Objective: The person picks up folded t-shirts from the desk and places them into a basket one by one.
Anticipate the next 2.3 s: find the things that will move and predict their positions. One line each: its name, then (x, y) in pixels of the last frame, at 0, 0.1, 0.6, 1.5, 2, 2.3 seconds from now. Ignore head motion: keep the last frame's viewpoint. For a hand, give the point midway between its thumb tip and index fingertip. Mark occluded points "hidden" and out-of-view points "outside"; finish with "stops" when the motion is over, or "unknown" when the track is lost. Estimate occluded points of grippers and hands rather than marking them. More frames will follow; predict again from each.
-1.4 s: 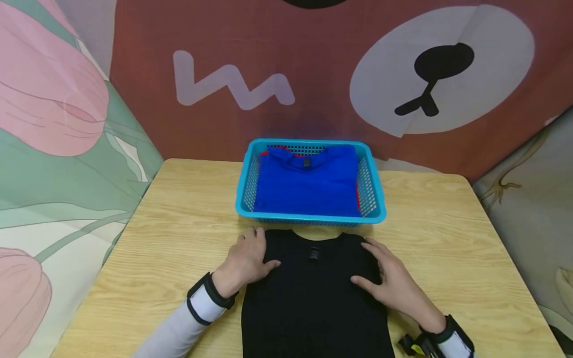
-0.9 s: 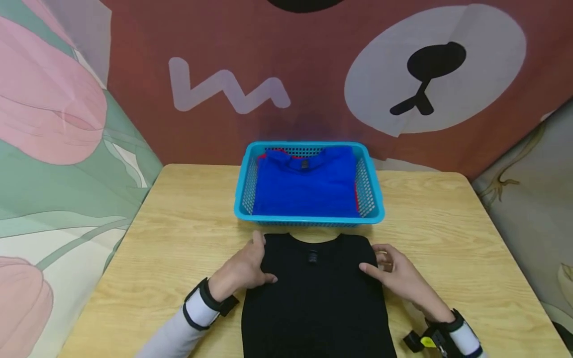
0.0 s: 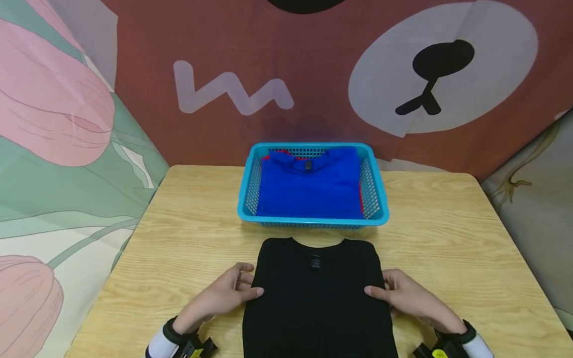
folded black t-shirt: (318, 303) (318, 303) (318, 302) (320, 277) (320, 234) (315, 209)
left hand: (262, 279) (268, 286) (274, 273) (258, 234) (262, 192) (263, 176)
right hand: (369, 292) (368, 293) (364, 287) (386, 254) (377, 205) (375, 185)

